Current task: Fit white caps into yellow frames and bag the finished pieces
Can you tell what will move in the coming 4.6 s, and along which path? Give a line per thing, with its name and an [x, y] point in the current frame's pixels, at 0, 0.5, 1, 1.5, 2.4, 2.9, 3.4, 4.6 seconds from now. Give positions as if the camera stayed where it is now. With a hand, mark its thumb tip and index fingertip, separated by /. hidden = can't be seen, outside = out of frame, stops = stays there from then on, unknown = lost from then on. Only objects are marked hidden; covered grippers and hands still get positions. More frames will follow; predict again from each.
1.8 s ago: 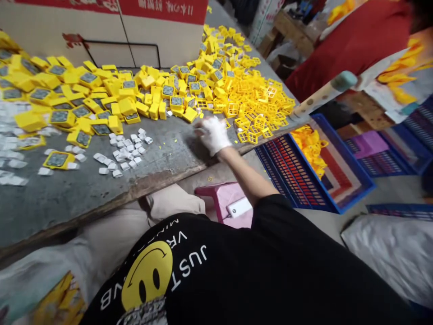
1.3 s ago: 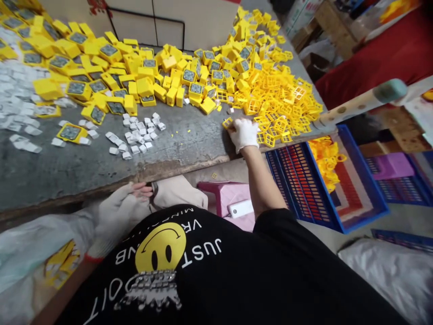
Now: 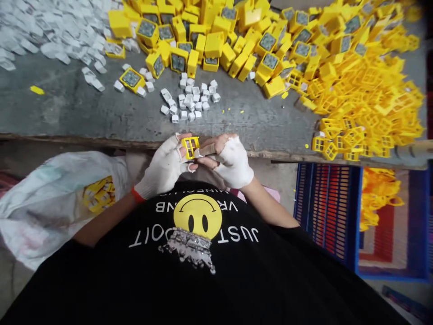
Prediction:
yellow four-hole frame: [191, 147] [175, 145] [185, 148] [188, 161] [183, 168] [162, 154] [161, 155] [166, 150]
yellow square housing: [132, 79] [132, 79] [132, 79] [132, 79] [132, 79] [132, 79] [132, 79] [220, 123]
small white cap: [197, 153] [180, 149] [189, 153] [191, 167] hidden hidden hidden hidden
small white cap: hidden hidden [197, 141] [190, 151] [180, 167] hidden hidden hidden
small white cap: hidden hidden hidden hidden hidden [175, 125] [164, 160] hidden
left hand: [192, 144]/[190, 136] [171, 142]/[173, 137] [178, 141]/[183, 141] [187, 148]/[192, 154] [177, 157]/[189, 161] [155, 149]/[158, 148] [169, 168]/[159, 150] [160, 146]/[164, 140]
right hand: [194, 161]/[196, 156] [202, 125]/[195, 117] [198, 145]/[197, 143] [201, 163]/[190, 163] [182, 165]/[180, 165] [171, 125]/[177, 126] [150, 160]/[177, 159] [223, 129]/[222, 115]

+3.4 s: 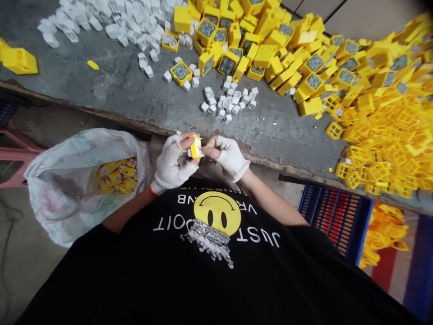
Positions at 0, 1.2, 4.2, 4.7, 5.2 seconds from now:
yellow square housing: [181, 72] [252, 129] hidden hidden hidden
yellow four-hole frame: [334, 131] [334, 131] [334, 131] [334, 131] [292, 127]
left hand: [199, 161]/[193, 142] [198, 138]/[199, 134] unknown
right hand: [193, 148]/[210, 154] [253, 135]/[254, 121] [257, 120]/[265, 100] [278, 151]/[276, 154] [284, 136]/[285, 136]

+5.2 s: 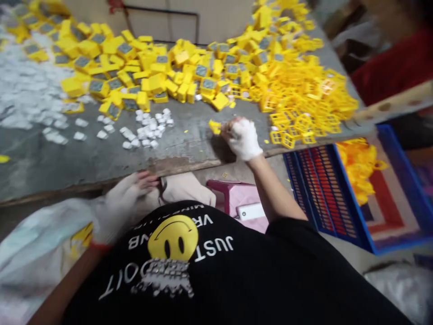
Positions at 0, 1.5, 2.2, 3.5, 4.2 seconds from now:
yellow four-hole frame: [215, 127] [146, 172] [137, 181] [143, 183] [132, 185]
small white cap: hidden [153, 167] [145, 172] hidden hidden
left hand: [156, 178]/[157, 174] [139, 165]/[150, 163] [143, 180]/[142, 171] [143, 180]/[141, 174] [130, 178]/[132, 178]
right hand: [217, 135]/[218, 135] [171, 146]/[165, 143] [141, 187]/[156, 184] [152, 184]/[158, 181] [159, 149]/[154, 147]

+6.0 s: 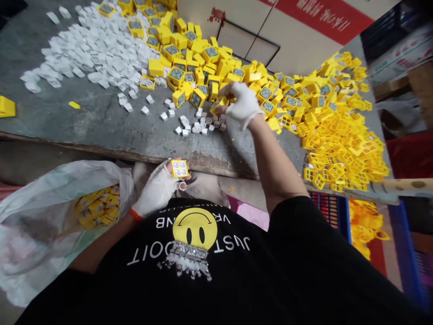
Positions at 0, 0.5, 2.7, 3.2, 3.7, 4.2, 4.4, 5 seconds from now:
yellow four-hole frame: [179, 168] [190, 169] hidden hidden hidden hidden hidden hidden
yellow square housing: [219, 106] [221, 145] hidden hidden hidden hidden hidden hidden
yellow four-hole frame: hidden hidden hidden hidden [268, 124] [197, 170] [189, 164] [196, 162]
left hand: [177, 160]/[177, 161] [187, 158]/[192, 160] unknown
right hand: [218, 112]/[217, 100] [219, 155]/[219, 135] unknown

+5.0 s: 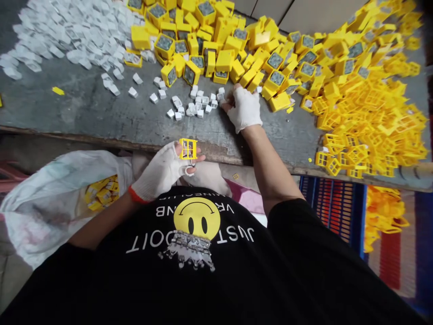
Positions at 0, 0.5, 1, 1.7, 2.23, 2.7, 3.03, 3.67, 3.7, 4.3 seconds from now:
yellow four-hole frame: [188, 149] [194, 149] [184, 149] [179, 152] [160, 152] [173, 151] [163, 153] [164, 155] [164, 156] [165, 153]
small white cap: hidden [203, 144] [187, 146] hidden hidden hidden hidden hidden hidden hidden
left hand: [186, 140]/[187, 146] [193, 141]/[193, 141] [181, 139]/[183, 143] [177, 147]/[177, 143] [153, 146]/[156, 145] [170, 152]/[165, 144] [158, 153]/[159, 146] [153, 146]/[161, 145] [155, 146]/[163, 144] [157, 147]/[164, 143]
right hand: [223, 104]/[223, 97] [201, 142]/[204, 145] [207, 112]/[210, 104] [179, 161]/[179, 162] [180, 122]/[176, 122] [179, 155]/[181, 152] unknown

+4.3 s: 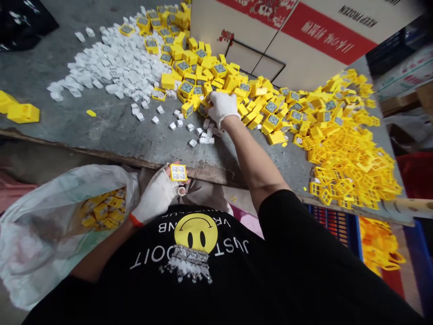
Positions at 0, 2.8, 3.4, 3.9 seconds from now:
yellow four-hole frame: hidden hidden [284, 135] [277, 141]

